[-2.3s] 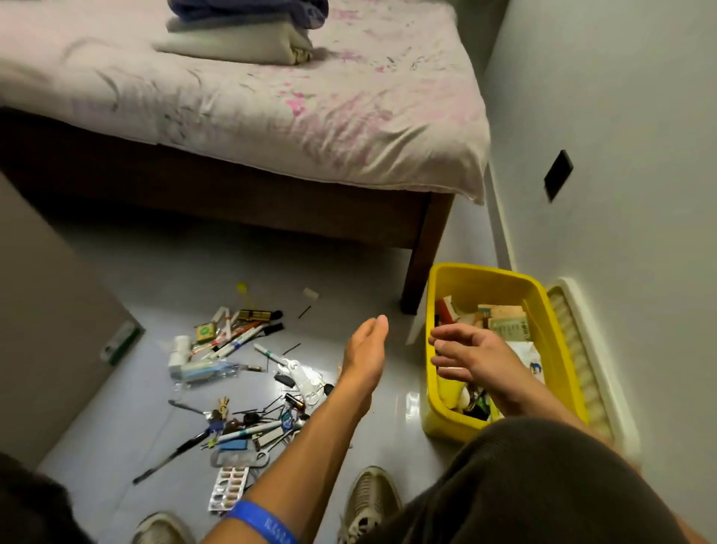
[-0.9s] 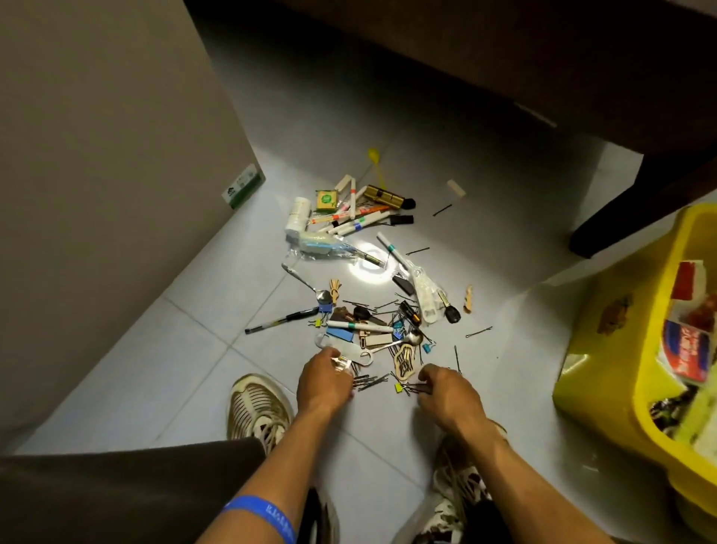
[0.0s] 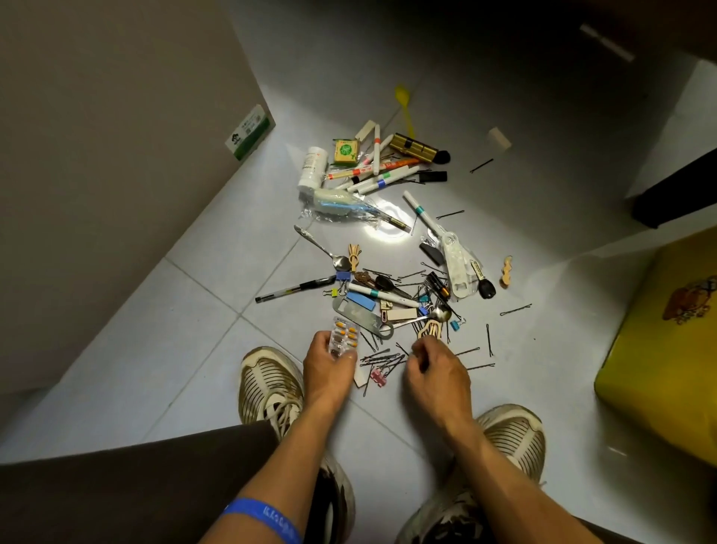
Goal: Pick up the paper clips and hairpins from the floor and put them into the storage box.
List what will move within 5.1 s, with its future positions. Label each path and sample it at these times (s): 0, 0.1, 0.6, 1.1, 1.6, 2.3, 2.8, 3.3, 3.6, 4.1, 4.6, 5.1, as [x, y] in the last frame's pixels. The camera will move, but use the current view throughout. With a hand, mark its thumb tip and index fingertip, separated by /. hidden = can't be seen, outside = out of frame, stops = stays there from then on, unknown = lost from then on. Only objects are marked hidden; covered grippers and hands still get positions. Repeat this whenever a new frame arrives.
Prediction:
blister pack of orange capsules: [344, 338] [338, 332] [326, 340] [380, 313] outside hidden hidden hidden hidden hidden hidden hidden
flat grey item in clear sleeve: [362, 317] [362, 317] [356, 315] [405, 289] outside hidden hidden hidden hidden hidden hidden hidden
flat blue block: [361, 301] [361, 301] [361, 301] [361, 301] [361, 301] [361, 301] [361, 301] [361, 301] [361, 301] [361, 301] [361, 301] [338, 290]
metal teaspoon: [426, 316] [426, 316] [426, 316] [426, 316] [426, 316] [426, 316] [426, 316] [426, 316] [426, 316] [406, 324] hidden hidden
left hand: [353, 349]/[344, 335] [346, 344]/[340, 334] [337, 350]/[309, 310] [381, 318]/[367, 289] outside [411, 387]/[404, 355] [392, 371]/[387, 343] [371, 349]/[363, 340] [352, 375]/[342, 352] [364, 354]/[360, 324] [377, 317]/[367, 304] [375, 314]/[366, 295]
right hand: [408, 353]/[409, 354] [392, 347]/[392, 350] [374, 327]/[378, 308] [415, 308]/[426, 320] outside [425, 385]/[425, 376] [420, 371]/[423, 367] [399, 365]/[413, 361] [367, 371]/[394, 347] [414, 340]/[416, 309] [411, 330]/[417, 321] [381, 308]/[388, 295]

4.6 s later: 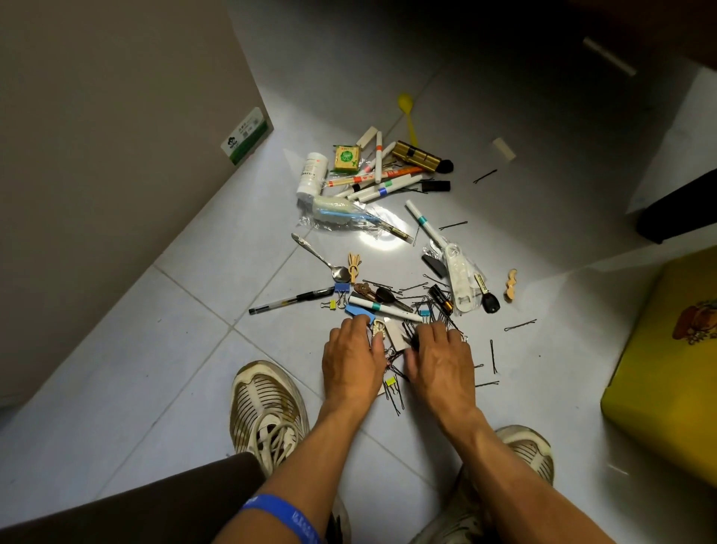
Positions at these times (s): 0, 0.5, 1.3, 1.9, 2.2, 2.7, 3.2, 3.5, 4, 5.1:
white marker with teal band: [384, 310] [387, 297] [384, 299] [384, 299] [384, 299] [376, 285] [382, 236] [391, 248] [632, 264] hidden
flat blue block: [358, 312] [337, 302] [342, 305] [341, 294] [341, 296] [341, 301] [346, 305] [348, 302] [475, 308] hidden
bunch of black hairpins and clips: [393, 368] [390, 382] [408, 360] stops
left hand: [378, 332]/[368, 317] [376, 329]/[366, 308] [339, 308]/[336, 292] [345, 288]/[340, 289] [354, 302]/[353, 287] [356, 299]/[350, 315] [348, 289]/[359, 284] [345, 285]/[356, 282] [507, 288]/[520, 288] [535, 339]/[535, 354]
right hand: [413, 345]/[419, 335] [382, 322]/[389, 308] [383, 355]/[379, 356] [362, 361]/[357, 354] [390, 322]/[383, 321] [392, 293]/[393, 292] [394, 249]/[390, 242] [398, 262]/[400, 262] [585, 263]/[579, 282] [645, 389]/[604, 388]

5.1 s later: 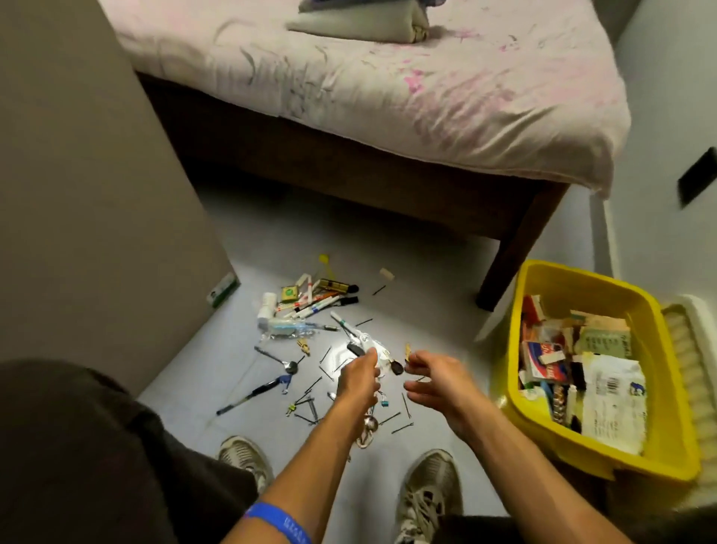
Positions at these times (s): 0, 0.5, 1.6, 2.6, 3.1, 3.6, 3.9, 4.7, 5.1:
bunch of black hairpins and clips: [364, 421] [364, 421] [341, 415] [348, 409] [347, 410] stops
metal teaspoon: [371, 423] hidden [340, 394] [347, 407] [347, 407] [340, 400] [353, 420] [353, 420] [341, 400]
metal spoon with ornate handle: [279, 360] [279, 360] [279, 360] [279, 360] [279, 360] [282, 354] [313, 370] stops
left hand: [374, 349]/[385, 363] [298, 391]/[293, 389] [288, 398]/[297, 402] [301, 402]/[294, 392] [314, 401]/[306, 387] [317, 377]/[302, 363] [323, 387]/[312, 373] [320, 394]/[312, 387] [331, 410]/[330, 399]
right hand: [415, 355]/[406, 363] [325, 390]/[322, 396] [342, 397]/[340, 393] [373, 393]/[381, 382] [376, 395]/[387, 384] [350, 400]/[355, 374] [388, 382]/[402, 361] [372, 418]/[387, 405] [343, 408]/[360, 394]

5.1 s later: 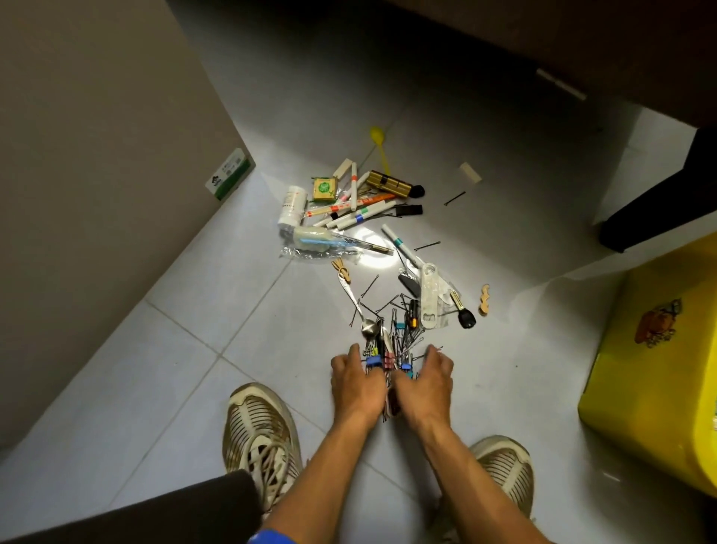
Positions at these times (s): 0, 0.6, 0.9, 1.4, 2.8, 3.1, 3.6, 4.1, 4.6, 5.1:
black gel pen: hidden [378, 337] [404, 302] [618, 326] hidden hidden hidden hidden hidden hidden
bunch of black hairpins and clips: [389, 365] [387, 358] [406, 332] [621, 376] hidden hidden hidden hidden hidden hidden
wavy beige hair clip: [484, 299] [484, 299] [484, 299] [484, 299] [484, 299] [484, 299] [484, 299] [484, 297] [471, 300] [456, 303]
white strip in clear sleeve: [429, 296] [429, 296] [429, 296] [429, 296] [429, 296] [429, 296] [429, 296] [440, 300] [404, 289] [371, 285]
left hand: [375, 369]/[372, 349] [372, 355]/[383, 354] [385, 332]/[402, 336] [612, 351]/[634, 366] [457, 314]/[470, 315] [398, 304]/[404, 299] [428, 310]/[423, 283] [443, 312]/[429, 294] [409, 303]/[410, 305] [377, 285]/[387, 290]
right hand: [390, 369]/[413, 348] [387, 352]/[379, 350] [412, 328]/[399, 329] [657, 373]/[631, 360] [552, 337]/[538, 314] [465, 331]/[453, 312] [446, 320]/[449, 314] [497, 303]/[493, 305] [466, 306]/[470, 308] [451, 278]/[448, 276]

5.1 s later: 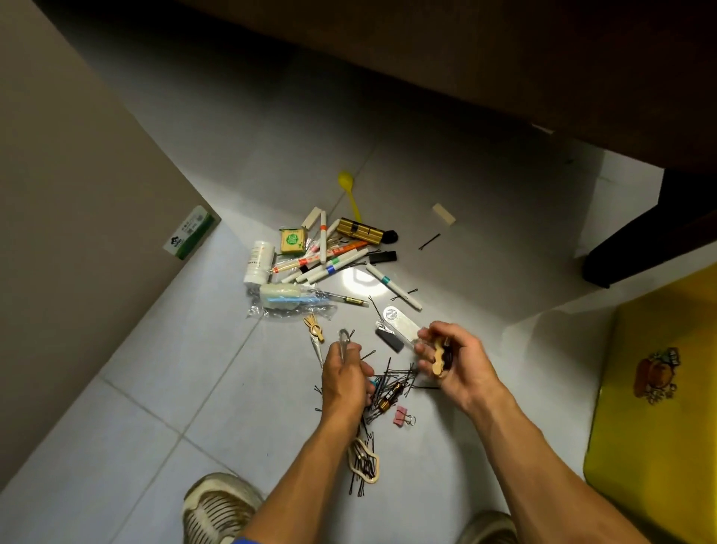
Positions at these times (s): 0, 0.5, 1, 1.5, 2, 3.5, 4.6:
white marker with teal band: [393, 287] [393, 287] [393, 287] [393, 287] [382, 277] [464, 383] outside
key with black head: [447, 357] [410, 341] hidden hidden hidden hidden hidden
beige rabbit hair clip: [314, 328] [323, 336] [334, 346] [337, 350] [341, 355] stops
white strip in clear sleeve: [344, 345] [311, 295] [314, 329] [332, 303] [330, 306] hidden hidden
white strip in clear sleeve: [403, 326] [392, 323] [381, 341] [386, 344] [398, 270] [498, 398] hidden
clear plastic packet with blue item: [288, 299] [268, 297] [328, 328] [341, 303] [338, 311] [375, 381] outside
bunch of white and orange markers: [327, 262] [327, 262] [327, 262] [327, 262] [327, 262] [419, 365] outside
left hand: [350, 345]/[362, 349] [310, 316]/[299, 281] [323, 339]/[304, 337] [334, 321]/[323, 288] [342, 315]/[322, 306] [418, 437]/[405, 409] outside
right hand: [430, 333]/[425, 331] [403, 343]/[412, 333] [389, 362]/[401, 353] [392, 366]/[402, 354] [400, 283]/[409, 275] [449, 367]/[428, 368] outside

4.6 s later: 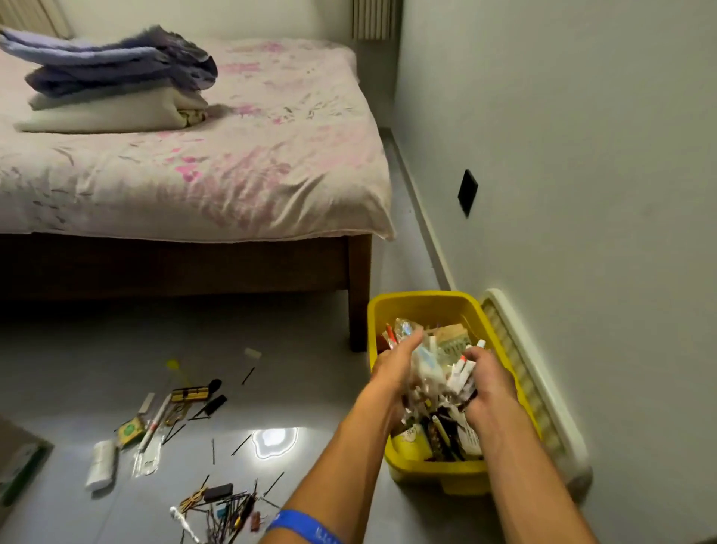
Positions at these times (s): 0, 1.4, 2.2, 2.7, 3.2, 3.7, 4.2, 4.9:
white pill bottle with yellow label: [101, 464] [99, 469] [236, 481] [236, 481] [236, 481] [236, 481] [219, 454] [219, 459]
small green and yellow box: [130, 431] [130, 431] [137, 468] [142, 494] [151, 492] [159, 491] [164, 498] [166, 484]
brass lock cylinder: [189, 394] [189, 394] [196, 397] [206, 424] [221, 414] [223, 409] [210, 446] [212, 452]
white marker with pink band: [155, 423] [155, 423] [201, 418] [180, 503] [184, 473] [133, 474] [156, 489] [156, 485]
small beige rectangular block: [252, 352] [252, 352] [234, 379] hidden hidden hidden hidden hidden
left hand: [427, 331]/[425, 346] [128, 432]/[107, 426] [179, 389]/[160, 379] [186, 433]/[183, 422] [187, 466]/[162, 471] [134, 473]/[133, 484] [172, 497]/[147, 497] [174, 475]/[157, 484]
right hand: [457, 352]/[452, 358] [176, 394]/[181, 378] [231, 383]/[231, 376] [214, 404]/[207, 401] [206, 415]/[213, 414] [197, 418]/[200, 412] [192, 454]/[209, 440] [201, 458]/[209, 442]

